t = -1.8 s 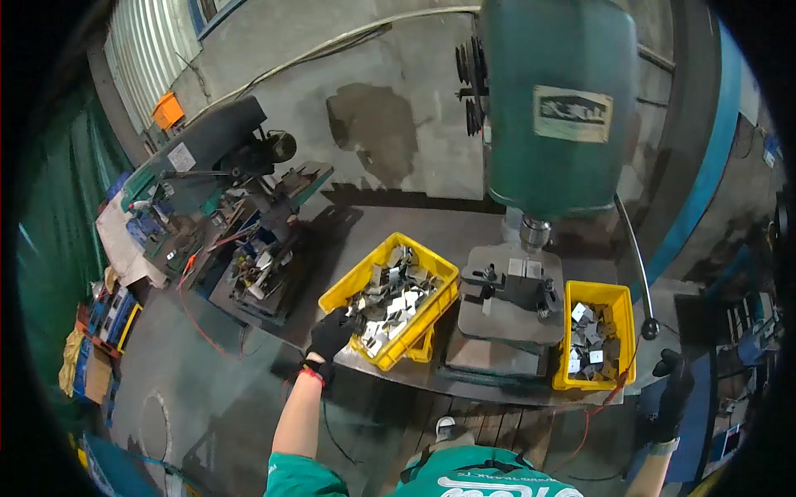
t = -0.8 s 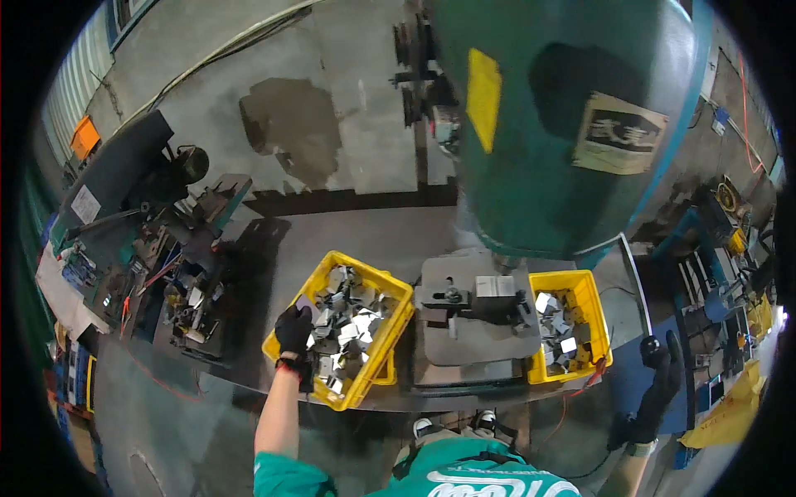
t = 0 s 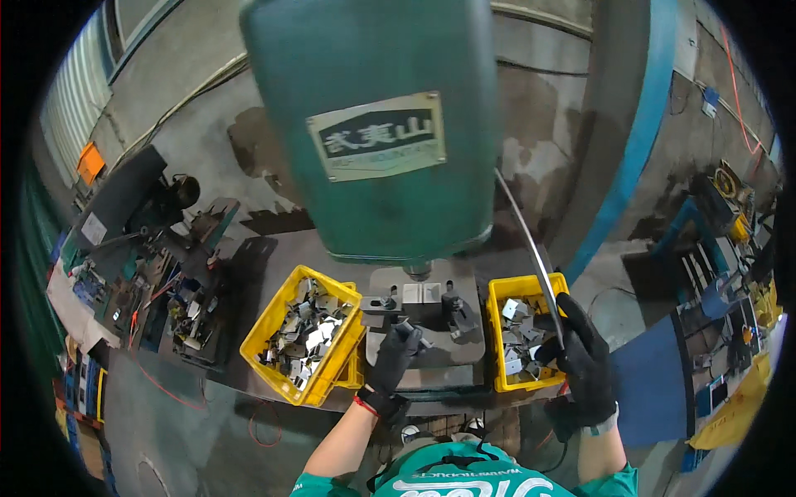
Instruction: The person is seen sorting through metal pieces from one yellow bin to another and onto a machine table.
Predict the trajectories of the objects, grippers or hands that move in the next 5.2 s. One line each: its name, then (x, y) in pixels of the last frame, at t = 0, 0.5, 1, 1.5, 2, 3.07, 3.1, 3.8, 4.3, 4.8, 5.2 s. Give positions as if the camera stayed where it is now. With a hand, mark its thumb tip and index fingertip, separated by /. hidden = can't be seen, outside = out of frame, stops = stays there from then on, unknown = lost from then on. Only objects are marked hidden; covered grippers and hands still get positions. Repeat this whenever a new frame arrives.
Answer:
red air blow gun: (569, 374) (569, 374) (563, 377) (463, 365) (496, 360) (562, 378) stops
small metal bracket: (412, 331) (346, 364) (388, 361) hidden hidden hidden hidden (422, 307) stops
left hand: (414, 334)/(415, 333) (338, 361)/(346, 359) (387, 363)/(383, 368) (411, 326)/(405, 330) (405, 334)/(406, 325) (409, 324)/(404, 330) (408, 324)/(404, 329) (426, 321)/(419, 328) (425, 319)/(417, 315) (427, 319)/(418, 317) (427, 320)/(419, 325)
right hand: (571, 335)/(563, 302) (571, 404)/(593, 376) (546, 383)/(553, 370) (465, 380)/(467, 368) (485, 370)/(489, 356) (600, 342)/(603, 326) (612, 331)/(606, 314) (555, 330)/(556, 290) (550, 329)/(547, 287) (546, 318)/(544, 293) (544, 318)/(543, 292)

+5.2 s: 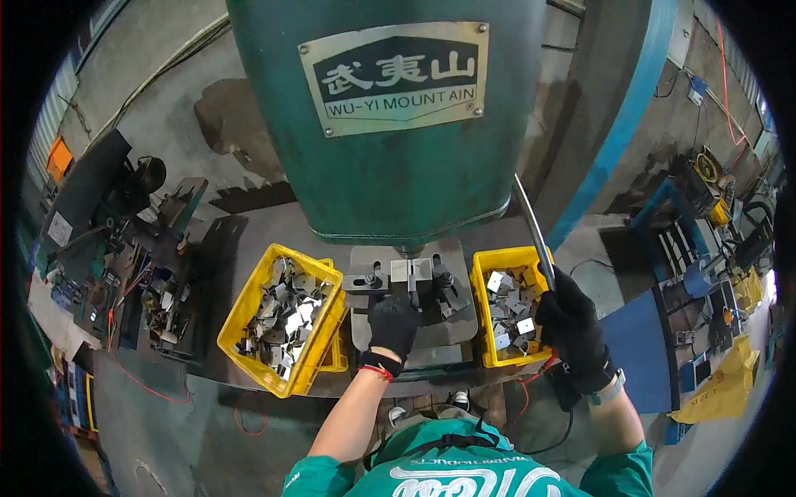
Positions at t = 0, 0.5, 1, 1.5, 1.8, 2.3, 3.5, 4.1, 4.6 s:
steel feed lever with black knob: (539, 240) (536, 239) (530, 242) (529, 253) (526, 257) (520, 258) (518, 242) (522, 242) (534, 243)
small metal bracket: (412, 282) (412, 277) (404, 271) (404, 273) (404, 271) (400, 279) (399, 268) (401, 267) (407, 268)
left hand: (416, 297)/(407, 302) (417, 290)/(406, 297) (409, 287)/(385, 254) (413, 286)/(398, 257) (417, 282)/(404, 259) (412, 282)/(400, 259) (407, 275)/(399, 255) (408, 273)/(403, 255) (411, 268)/(408, 254)
right hand: (548, 296)/(545, 268) (546, 298)/(542, 269) (532, 298)/(532, 272) (530, 290)/(526, 277) (533, 283)/(522, 281) (526, 282)/(517, 274) (526, 282)/(517, 274) (523, 291)/(520, 279) (536, 296)/(533, 282)

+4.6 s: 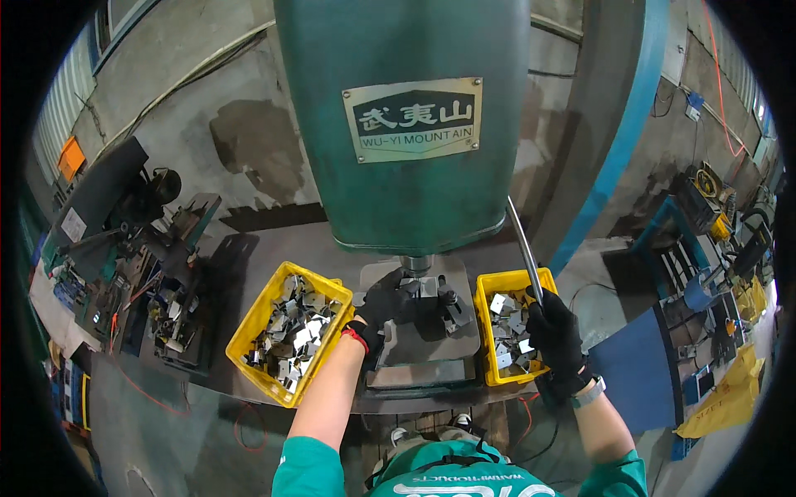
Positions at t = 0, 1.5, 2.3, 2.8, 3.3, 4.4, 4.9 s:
steel feed lever with black knob: (529, 258) (520, 264) (510, 263) (492, 229) (492, 230) (534, 263) (521, 255)
left hand: (415, 286)/(413, 274) (402, 279)/(401, 272) (400, 280)/(398, 280) (389, 278)/(391, 274) (400, 278)/(412, 272) (406, 270)/(414, 264) (408, 332)/(398, 290)
right hand: (532, 310)/(529, 297) (531, 299)/(522, 294) (523, 297)/(513, 293) (520, 291)/(507, 290) (505, 305)/(505, 296) (536, 307)/(529, 303) (527, 308)/(520, 300)

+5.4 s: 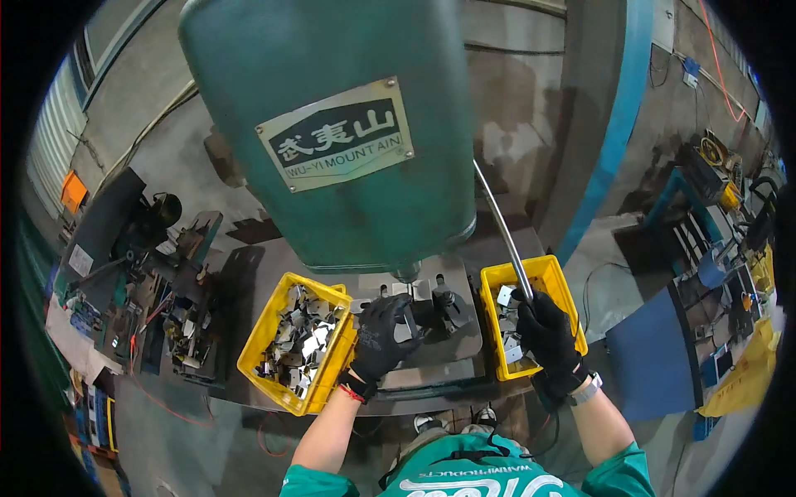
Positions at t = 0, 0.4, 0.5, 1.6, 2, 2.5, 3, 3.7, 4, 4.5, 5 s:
steel feed lever with black knob: (509, 242) (508, 241) (506, 242) (512, 244) (510, 242) (514, 245) (515, 251) (513, 262) (513, 262) (510, 263) (508, 248)
left hand: (420, 339)/(407, 298) (418, 335)/(409, 298) (417, 335)/(409, 299) (417, 321)/(410, 325) (416, 327)/(406, 321) (417, 315)/(407, 316) (413, 309)/(396, 279) (411, 303)/(397, 281) stops

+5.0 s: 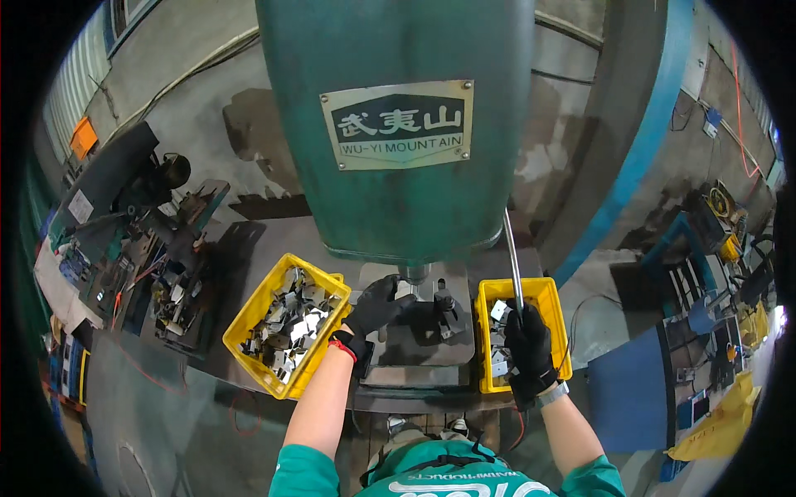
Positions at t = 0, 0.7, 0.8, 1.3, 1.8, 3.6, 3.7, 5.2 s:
left hand: (413, 298)/(405, 281) (414, 297)/(403, 279) (412, 298)/(402, 279) (414, 296)/(409, 277) (410, 290)/(407, 275) (413, 287)/(410, 277) (412, 286)/(408, 276) (296, 373)/(294, 362)
right hand: (512, 317)/(511, 308) (520, 321)/(517, 310) (523, 322)/(520, 311) (531, 326)/(527, 317) (526, 325)/(522, 317) (526, 323)/(520, 316) (525, 323)/(520, 315) (531, 312)/(521, 306)

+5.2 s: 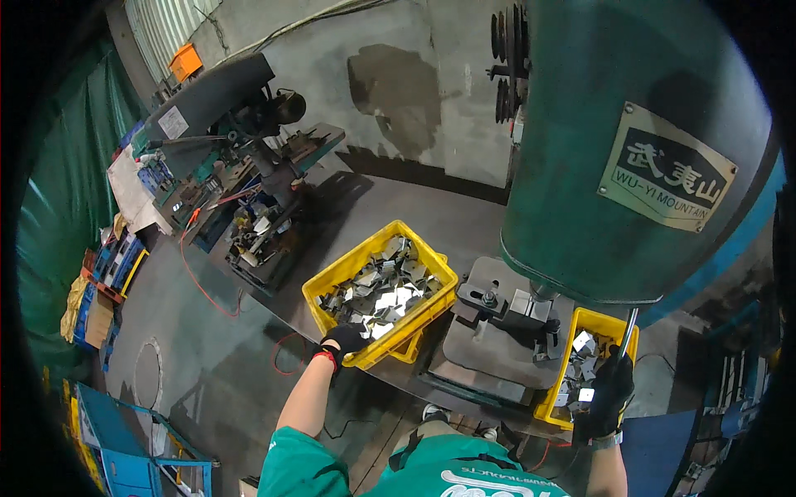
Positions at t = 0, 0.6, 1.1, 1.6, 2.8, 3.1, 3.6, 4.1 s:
steel feed lever with black knob: (629, 329) (626, 331) (656, 337) (656, 337) (656, 337) (656, 337) (656, 337) (666, 327)
small metal bracket: hidden hidden (365, 333) (389, 379) (490, 350) (497, 333) (507, 322) (515, 316)
left hand: (366, 341)/(366, 329) (360, 339)/(358, 334) (363, 321)/(364, 322) (386, 373)/(386, 369) (485, 355)/(478, 350) (485, 341)/(481, 333) (504, 329)/(498, 326) (509, 333)/(502, 333)
right hand: (620, 360)/(612, 350) (616, 358)/(611, 350) (611, 347)/(599, 343) (550, 293)/(545, 284) (609, 352)/(603, 347) (638, 381)/(641, 367) (697, 358)/(701, 335) (636, 380)/(635, 350)

